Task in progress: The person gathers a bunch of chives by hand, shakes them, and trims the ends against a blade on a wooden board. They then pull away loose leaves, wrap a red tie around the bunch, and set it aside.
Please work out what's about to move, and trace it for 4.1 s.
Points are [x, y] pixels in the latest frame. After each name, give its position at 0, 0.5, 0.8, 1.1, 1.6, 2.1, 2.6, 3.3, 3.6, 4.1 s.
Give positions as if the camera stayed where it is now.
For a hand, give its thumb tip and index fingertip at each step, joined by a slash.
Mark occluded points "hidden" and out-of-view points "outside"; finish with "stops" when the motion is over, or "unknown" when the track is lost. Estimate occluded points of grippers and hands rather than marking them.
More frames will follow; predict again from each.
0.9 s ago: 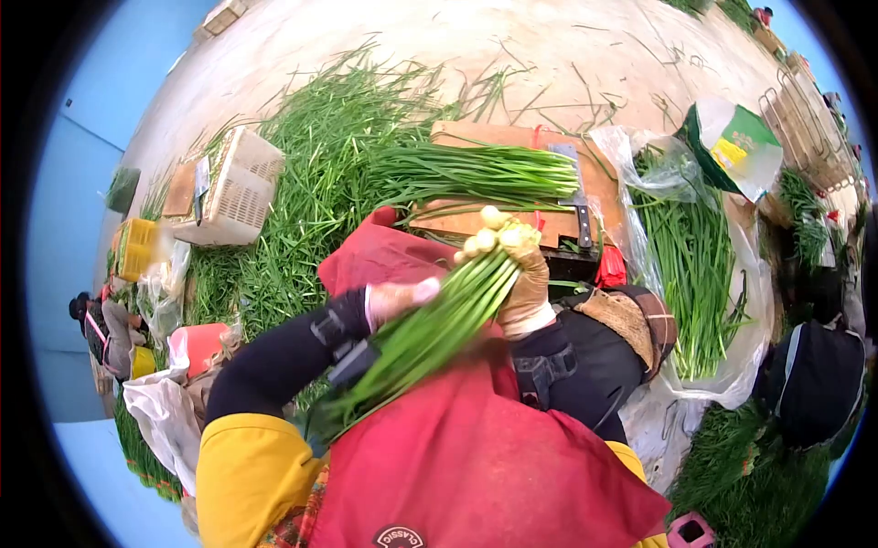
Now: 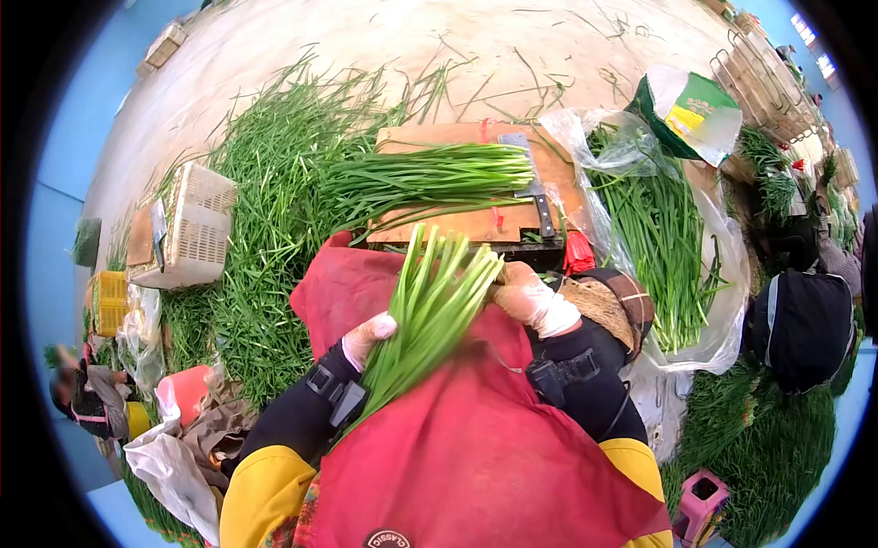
bunch of green chives: [423, 318] [404, 313] [394, 316] [415, 320] [344, 300] [421, 310] [414, 274] [395, 310] [410, 323] [561, 260]
left hand: [391, 323]/[437, 304] [379, 313]/[418, 297] [381, 312]/[419, 292] [403, 355]/[436, 318] [328, 314]/[369, 276] [392, 326]/[430, 311] [394, 278]/[432, 281] [405, 293]/[429, 289] [401, 351]/[435, 311] [264, 260]/[271, 201]
right hand: [472, 286]/[462, 275] [538, 281]/[519, 261] [436, 304]/[422, 281] [525, 234]/[508, 231] [474, 329]/[461, 278] [450, 269]/[423, 261] [442, 229]/[409, 226] [435, 252]/[406, 214] [477, 219]/[463, 195] [747, 150]/[722, 98]

